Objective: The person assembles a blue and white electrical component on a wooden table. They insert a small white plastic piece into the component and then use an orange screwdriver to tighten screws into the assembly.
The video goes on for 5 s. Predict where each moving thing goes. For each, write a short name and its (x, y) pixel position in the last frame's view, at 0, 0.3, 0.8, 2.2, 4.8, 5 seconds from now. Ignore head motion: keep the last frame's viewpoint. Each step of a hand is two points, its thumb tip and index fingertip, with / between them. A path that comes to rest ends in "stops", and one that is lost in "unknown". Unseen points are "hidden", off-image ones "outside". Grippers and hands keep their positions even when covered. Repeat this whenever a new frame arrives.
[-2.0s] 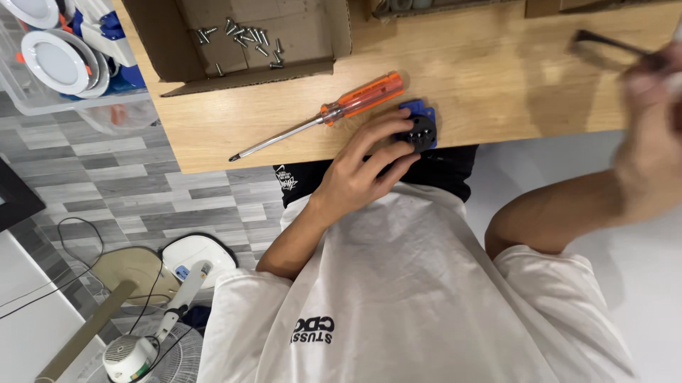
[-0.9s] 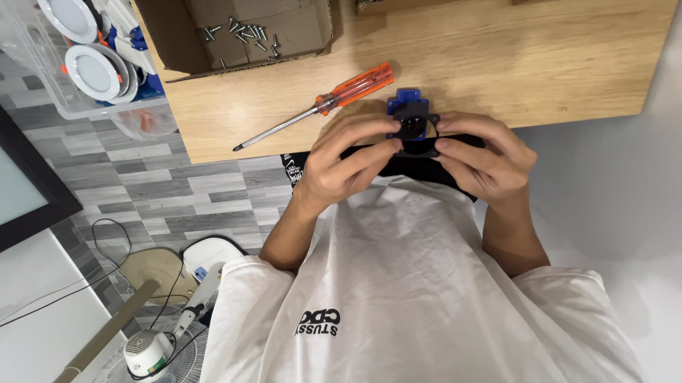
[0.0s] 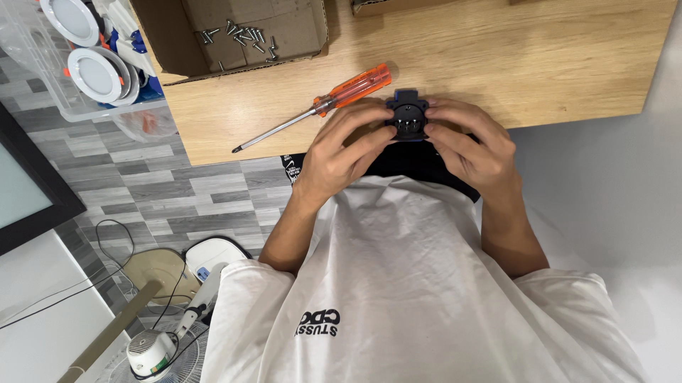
blue socket with black core: (407, 115) (407, 115) (407, 115) (404, 117) (412, 132) (409, 143)
black gasket frame: (408, 116) (407, 115) (407, 115) (404, 119) (412, 133) (408, 144)
left hand: (390, 131)/(398, 130) (392, 130)/(398, 129) (392, 131)/(397, 126) (383, 136)/(392, 142) (415, 154)/(404, 106) (411, 162)/(401, 122)
right hand: (424, 124)/(420, 123) (424, 123)/(421, 123) (423, 125)/(420, 122) (424, 131)/(417, 138) unknown

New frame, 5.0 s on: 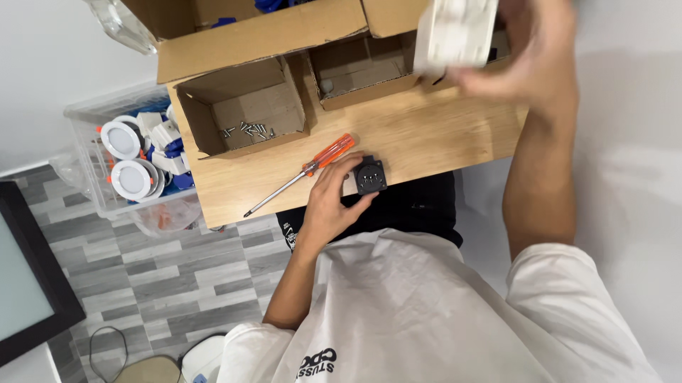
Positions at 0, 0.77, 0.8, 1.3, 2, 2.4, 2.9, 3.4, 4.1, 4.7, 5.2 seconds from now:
blue socket with black core: (370, 176) (335, 187) (337, 186) (363, 170) stops
black gasket frame: (370, 177) (339, 187) (343, 186) hidden hidden hidden hidden hidden hidden hidden hidden
small white threaded plug: hidden hidden hidden hidden hidden hidden hidden (350, 95) (358, 94) (385, 78) (418, 136)
left hand: (376, 191)/(361, 160) (351, 209)/(318, 170) (354, 208)/(323, 168) (373, 185)/(362, 161) (378, 190)/(366, 158) (376, 184)/(365, 164) (363, 156)/(357, 135) (327, 104)/(335, 114) (328, 118)/(338, 121) (327, 106)/(331, 103) (398, 192)/(348, 165)

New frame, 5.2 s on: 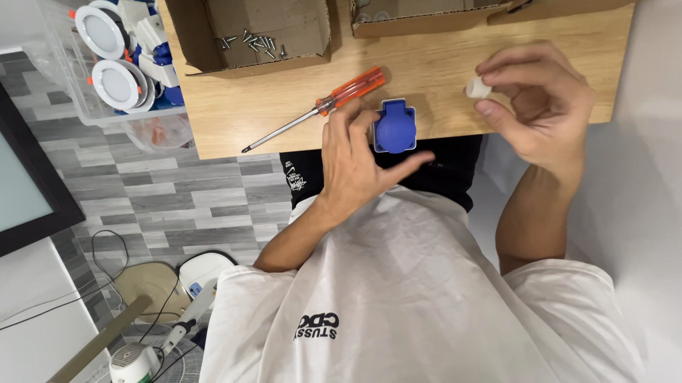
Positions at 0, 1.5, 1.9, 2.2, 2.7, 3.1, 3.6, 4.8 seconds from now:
blue socket with black core: (394, 128) (388, 149) (389, 156) (391, 162) (391, 166) (383, 170) (391, 176) (386, 173)
white square housing: (393, 128) (397, 129) (397, 133) (400, 138) (401, 142) (397, 148) stops
small white threaded plug: (478, 87) (420, 139) (423, 145) (427, 153) (426, 161) (419, 170) stops
left hand: (430, 155)/(375, 111) (390, 156)/(382, 124) (394, 160)/(386, 133) (396, 164)/(389, 138) (396, 169)/(392, 143) (388, 181)/(383, 152) (386, 182)/(390, 159) (387, 173)/(385, 154)
right hand: (476, 99)/(489, 78) (420, 144)/(420, 133) (422, 150)/(422, 134) (428, 172)/(425, 144) (425, 171)/(423, 154) (417, 188)/(420, 153) (422, 181)/(428, 171) (417, 179)/(422, 160)

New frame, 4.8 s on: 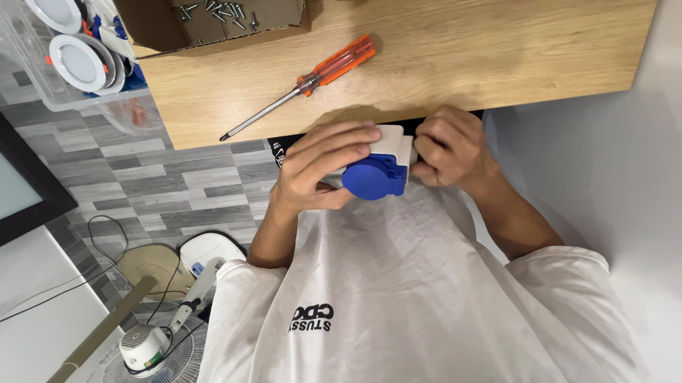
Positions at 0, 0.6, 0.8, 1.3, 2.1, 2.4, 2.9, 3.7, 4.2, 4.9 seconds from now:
blue socket with black core: (374, 178) (350, 171) (340, 174) (355, 160) (349, 99) (350, 97) (349, 103) (345, 118) stops
white square housing: (386, 147) (357, 137) (350, 145) (357, 154) (349, 100) (350, 97) (346, 106) (342, 124) stops
small white threaded plug: (413, 155) (387, 140) (381, 148) (392, 145) hidden hidden hidden hidden hidden hidden
orange-handled screwdriver: (303, 86) (303, 86) (302, 90) (326, 92) outside outside outside (442, 51) (461, 74) (512, 51)
small silver screw: hidden hidden hidden hidden (159, 3) (151, 1) (114, 10) (226, 100) (249, 106) (316, 111)
left hand: (378, 171)/(374, 150) (351, 168)/(344, 147) (346, 177)/(332, 146) (353, 170)/(364, 146) (350, 113)/(354, 82) (357, 111)/(353, 80) (369, 135)/(331, 72) (245, 103)/(213, 87) (263, 97)/(250, 93) (325, 117)/(313, 110)
right hand: (411, 171)/(417, 147) (400, 122)/(394, 126) (361, 82)/(362, 48) (378, 87)/(377, 60) outside outside (409, 12)/outside (632, 34)/outside (643, 88)/(546, 32) (654, 43)/outside

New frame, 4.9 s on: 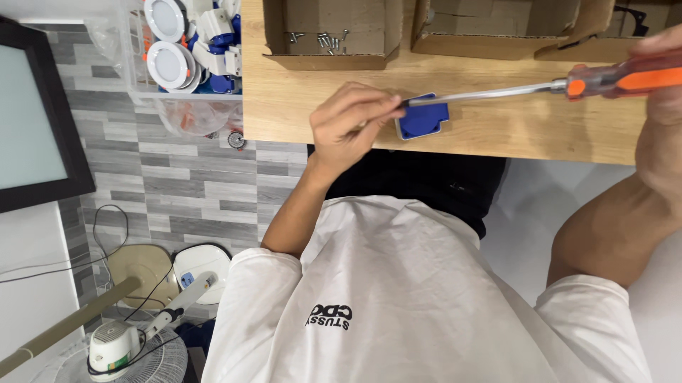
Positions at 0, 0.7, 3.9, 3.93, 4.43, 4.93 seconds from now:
blue socket with black core: (423, 116) (429, 115) (436, 109) stops
white square housing: (420, 120) (426, 121) (432, 114) stops
orange-handled screwdriver: (565, 85) (550, 57) (496, 58) (495, 58) (504, 65) (510, 63)
small silver screw: (402, 104) (452, 94) hidden hidden hidden hidden
left hand: (403, 114)/(400, 103) (450, 138)/(434, 96) (447, 135)/(447, 91) stops
right hand: (676, 88)/(634, 45) (600, 33)/(573, 38) unknown

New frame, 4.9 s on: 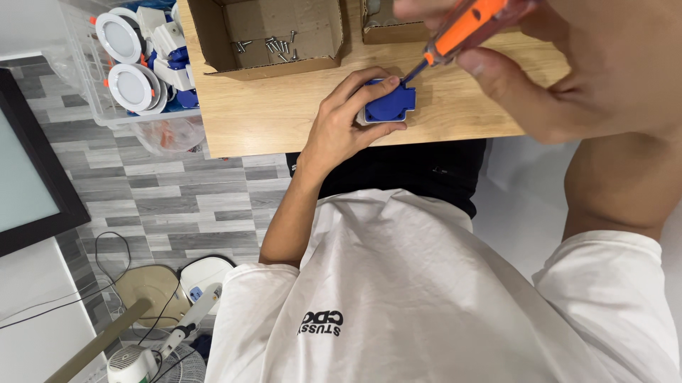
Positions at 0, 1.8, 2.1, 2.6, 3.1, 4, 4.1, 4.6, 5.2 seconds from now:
orange-handled screwdriver: (436, 53) (434, 58) (431, 62) (430, 63) (439, 63) (424, 63) (427, 67) (421, 75) (428, 57)
right hand: (460, 53)/(444, 29) (456, 63)/(425, 29) (428, 78)/(421, 18) (427, 89)/(427, 33) (466, 68)/(423, 37) (413, 70)/(414, 3) (443, 69)/(401, 22) (431, 76)/(431, 12) (418, 67)/outside

